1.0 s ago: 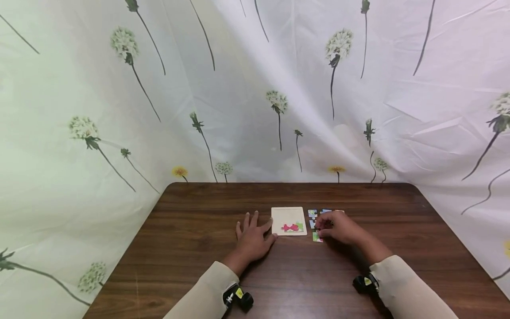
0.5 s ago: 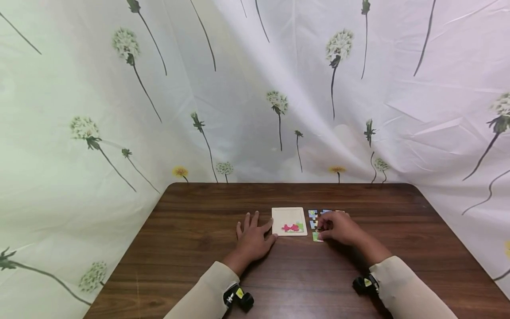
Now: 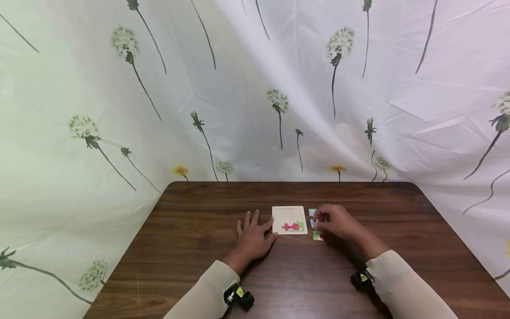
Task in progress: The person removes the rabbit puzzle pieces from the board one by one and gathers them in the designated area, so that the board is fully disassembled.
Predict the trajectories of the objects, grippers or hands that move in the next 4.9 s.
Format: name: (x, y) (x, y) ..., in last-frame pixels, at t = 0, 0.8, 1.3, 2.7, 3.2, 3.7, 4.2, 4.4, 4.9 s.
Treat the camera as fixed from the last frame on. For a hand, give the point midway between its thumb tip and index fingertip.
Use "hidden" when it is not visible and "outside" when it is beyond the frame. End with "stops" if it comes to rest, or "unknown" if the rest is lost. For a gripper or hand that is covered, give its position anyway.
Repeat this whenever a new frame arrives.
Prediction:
red-pink puzzle piece: (288, 227) (288, 227) (288, 227) (288, 226) (289, 225) (303, 224) (317, 226) (321, 227) (329, 230)
right hand: (304, 223) (286, 222) (280, 222) (282, 227) (282, 223) (296, 223) (309, 225) (314, 226) (322, 229)

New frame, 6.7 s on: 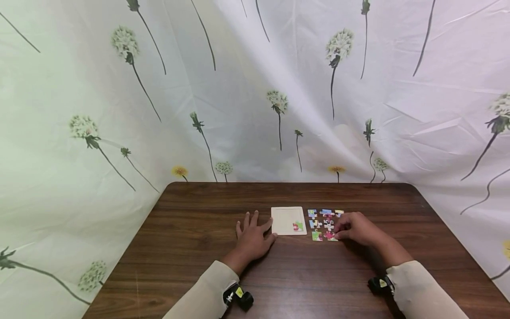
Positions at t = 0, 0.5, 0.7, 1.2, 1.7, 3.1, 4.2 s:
green and pink corner puzzle piece: (297, 227) (297, 227) (297, 227) (297, 227) (297, 227) (298, 226) (311, 223)
right hand: (323, 235) (320, 232) (318, 231) (304, 225) (294, 223) (286, 227) (300, 221)

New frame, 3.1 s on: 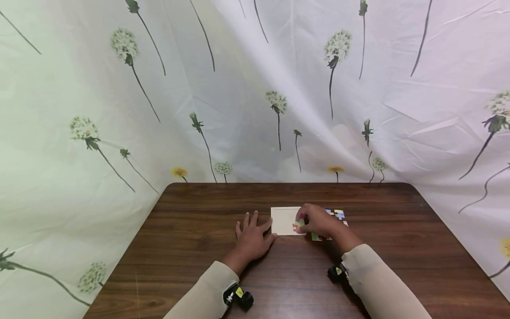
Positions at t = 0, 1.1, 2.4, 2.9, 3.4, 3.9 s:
green and pink corner puzzle piece: (298, 226) (311, 223) (345, 233) stops
right hand: (286, 227) (299, 220) (334, 227) (335, 231) stops

